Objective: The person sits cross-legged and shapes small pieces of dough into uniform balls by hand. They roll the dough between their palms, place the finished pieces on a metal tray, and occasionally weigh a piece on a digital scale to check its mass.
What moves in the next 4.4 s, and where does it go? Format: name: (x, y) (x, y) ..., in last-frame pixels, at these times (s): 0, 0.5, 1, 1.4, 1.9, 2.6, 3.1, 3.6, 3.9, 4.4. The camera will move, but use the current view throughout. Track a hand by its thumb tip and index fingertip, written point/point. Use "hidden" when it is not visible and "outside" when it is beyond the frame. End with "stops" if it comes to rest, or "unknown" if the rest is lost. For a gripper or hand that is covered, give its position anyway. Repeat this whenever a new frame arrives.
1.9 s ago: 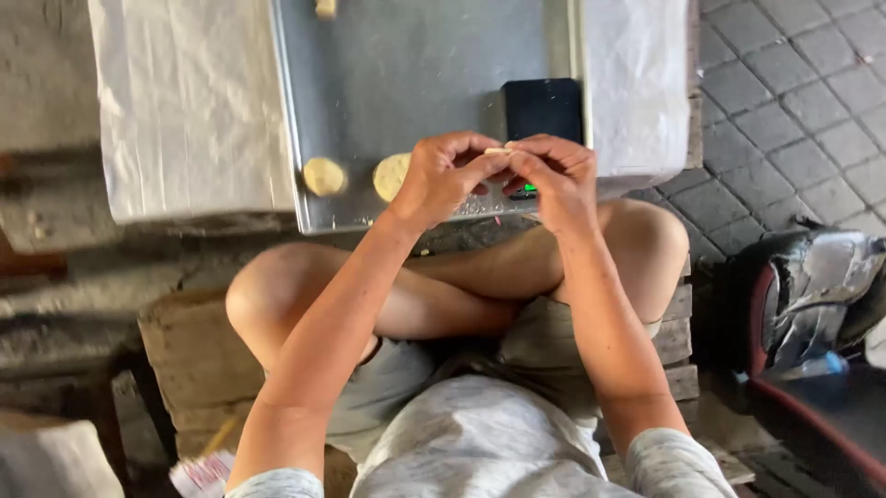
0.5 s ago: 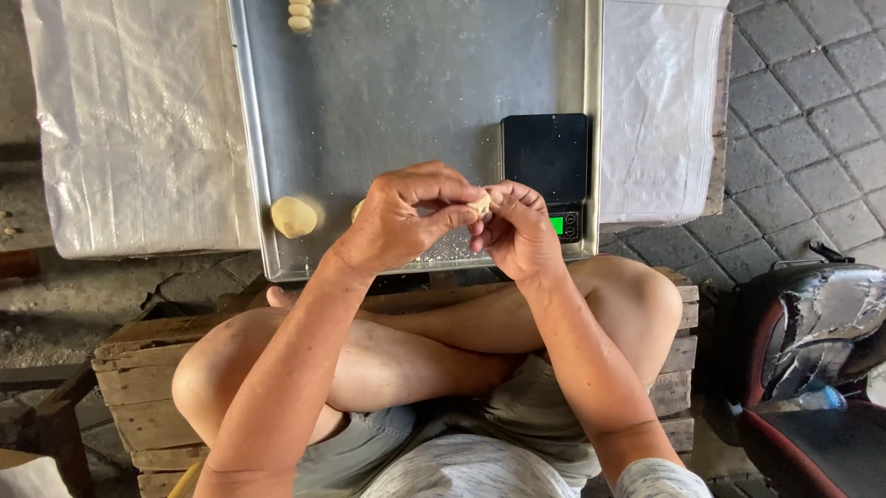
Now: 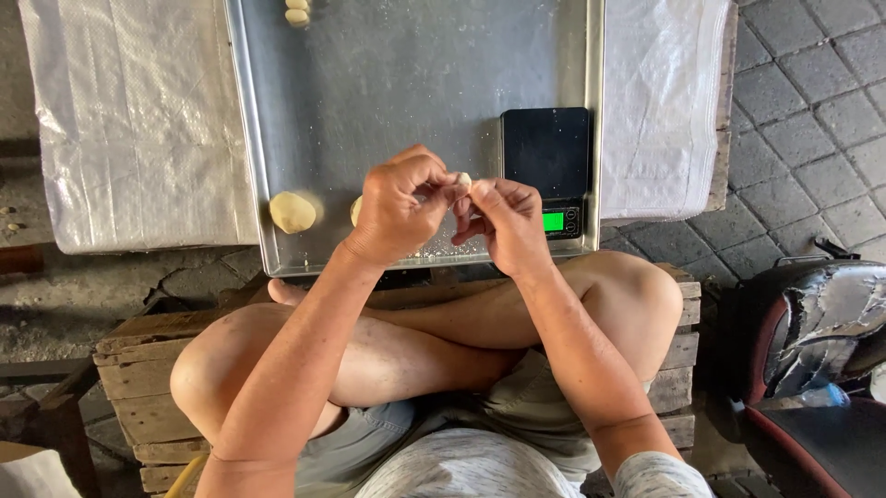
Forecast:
small pale dough piece: (462, 181) (471, 180) (477, 188) (470, 187) (474, 180) (483, 198) (466, 185) (469, 182) (479, 182) (480, 203)
left hand: (461, 187)/(456, 194) (468, 183)/(463, 175) (479, 197)/(480, 167) (470, 188)/(468, 187) (462, 195)/(466, 184) (478, 198)/(473, 195) (466, 179)/(464, 194) (461, 180)/(467, 190) (470, 195)/(473, 194) (479, 212)/(486, 185)
right hand: (473, 184)/(466, 206) (472, 188)/(470, 175) (488, 182)/(479, 198) (479, 183)/(471, 205) (473, 184)/(471, 207) (495, 185)/(489, 206) (485, 176)/(465, 219) (466, 191)/(467, 210) (488, 187)/(491, 210) (488, 198)/(496, 219)

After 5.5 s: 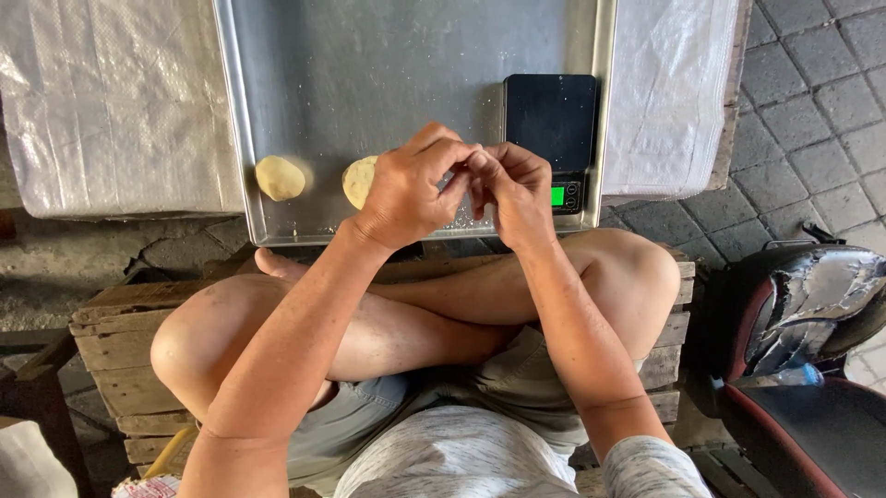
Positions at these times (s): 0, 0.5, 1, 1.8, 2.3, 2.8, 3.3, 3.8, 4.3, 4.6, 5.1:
small pale dough piece: hidden (488, 151) (473, 152) (470, 148) (471, 150) (471, 151) (478, 160) (483, 171) (477, 157) stops
left hand: (471, 165)/(475, 160) (477, 157)/(476, 139) (470, 153)/(471, 150) (465, 148)/(467, 139) (473, 151)/(469, 144) (475, 161)/(470, 148) (473, 153)/(472, 152) (487, 184)/(491, 171) (477, 156)/(474, 162) (479, 154)/(479, 153) (468, 154)/(476, 146)
right hand: (475, 157)/(470, 166) (489, 155)/(486, 142) (477, 160)/(477, 147) (454, 168)/(475, 142) (462, 161)/(475, 150) (469, 154)/(480, 145) (478, 163)/(478, 161) (491, 169)/(469, 151) (473, 168)/(484, 149) (469, 164)/(482, 156) (477, 158)/(484, 151)

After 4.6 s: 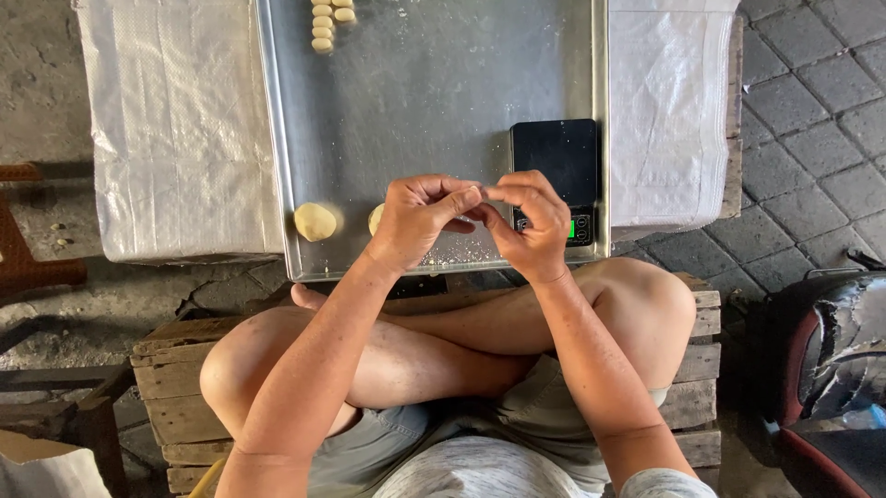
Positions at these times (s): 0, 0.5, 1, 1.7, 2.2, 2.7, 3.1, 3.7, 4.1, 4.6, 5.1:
left hand: (483, 192)/(484, 192) (474, 193)/(481, 185) (481, 200)/(482, 194) (481, 186)/(476, 199) (482, 188)/(478, 190) (481, 188)/(476, 186) (487, 199)/(478, 188) (485, 189)/(492, 193) (493, 201)/(494, 203) (489, 205)/(483, 209) (497, 215)/(488, 211)

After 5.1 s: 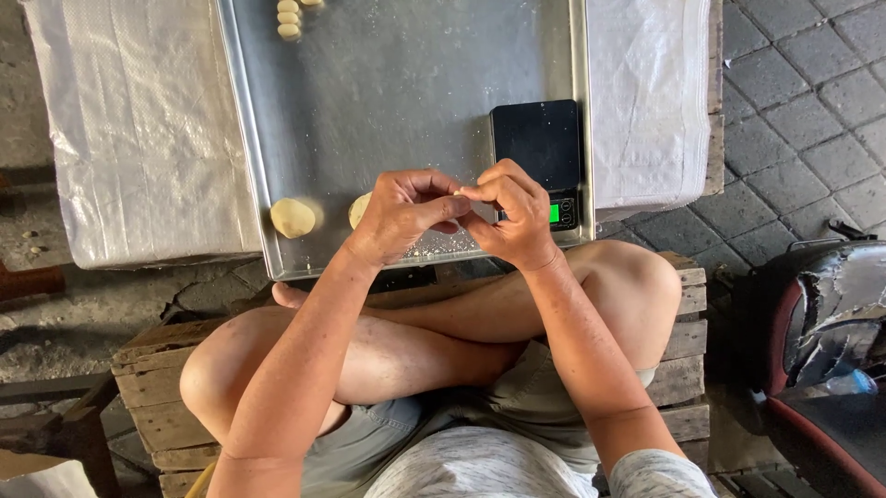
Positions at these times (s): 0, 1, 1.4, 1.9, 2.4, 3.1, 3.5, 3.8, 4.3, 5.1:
right hand: (457, 196)/(461, 190) (447, 203)/(450, 196) (447, 211)/(446, 184) (450, 201)/(462, 196) (456, 197)/(456, 192) (445, 203)/(454, 194) (446, 201)/(452, 186) stops

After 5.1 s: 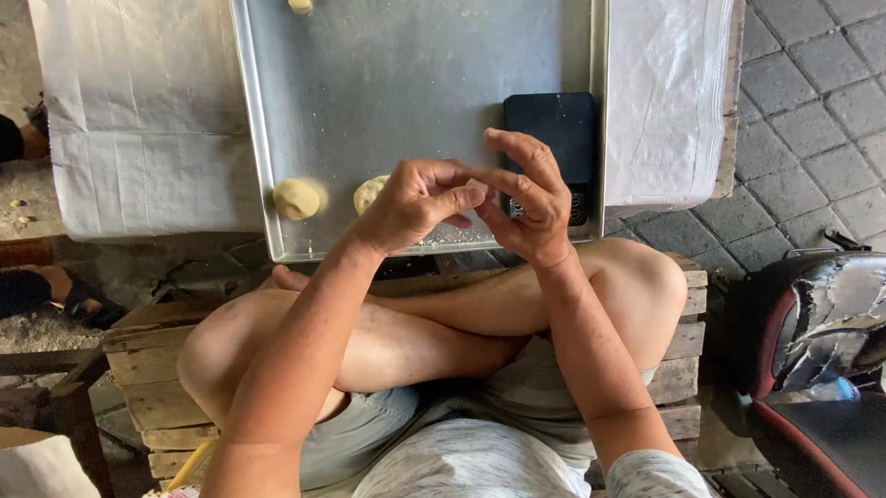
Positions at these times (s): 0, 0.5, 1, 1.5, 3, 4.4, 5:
left hand: (493, 192)/(494, 191) (489, 191)/(494, 190) (488, 189)/(491, 191) (491, 196)/(491, 188) (492, 197)/(493, 199) (486, 201)/(474, 190) (486, 201)/(478, 189)

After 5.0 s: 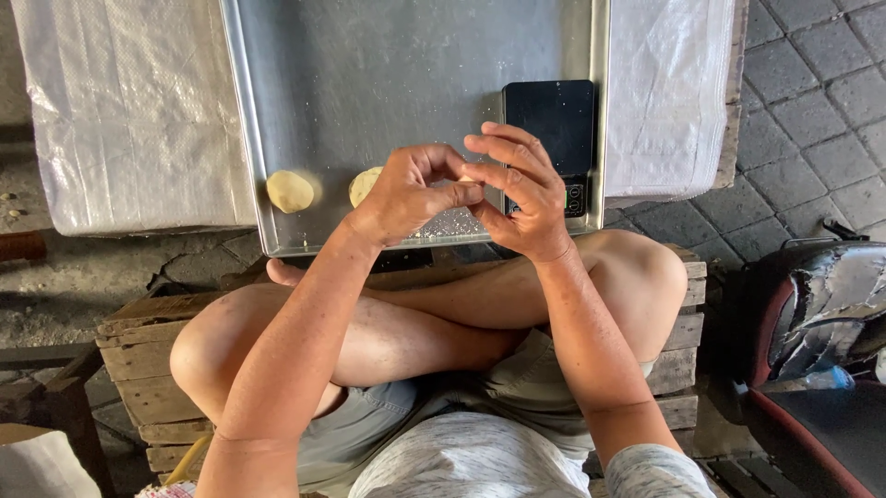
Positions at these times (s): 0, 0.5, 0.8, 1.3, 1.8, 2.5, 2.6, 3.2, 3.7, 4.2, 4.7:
small pale dough piece: (468, 180) (473, 171) (472, 174) (472, 178) (472, 176) (469, 181) (467, 179) (469, 168) (470, 159) (472, 165) (481, 163)
left hand: (485, 193)/(477, 180) (487, 176)/(486, 183) (486, 177)/(487, 182) (493, 187)/(492, 183) (492, 184)/(492, 186) (491, 189)/(492, 177) (489, 191)/(486, 183) (472, 160)/(483, 155) (472, 157)/(466, 155) (470, 150)/(469, 150) (472, 159)/(492, 162)
right hand: (456, 186)/(462, 168) (461, 178)/(468, 165) (460, 178)/(465, 165) (462, 179)/(466, 164) (464, 177)/(467, 167) (462, 179)/(464, 169) (457, 182)/(465, 161) (461, 186)/(475, 140) (463, 177)/(474, 157) (468, 175)/(480, 159) (471, 174)/(481, 170)

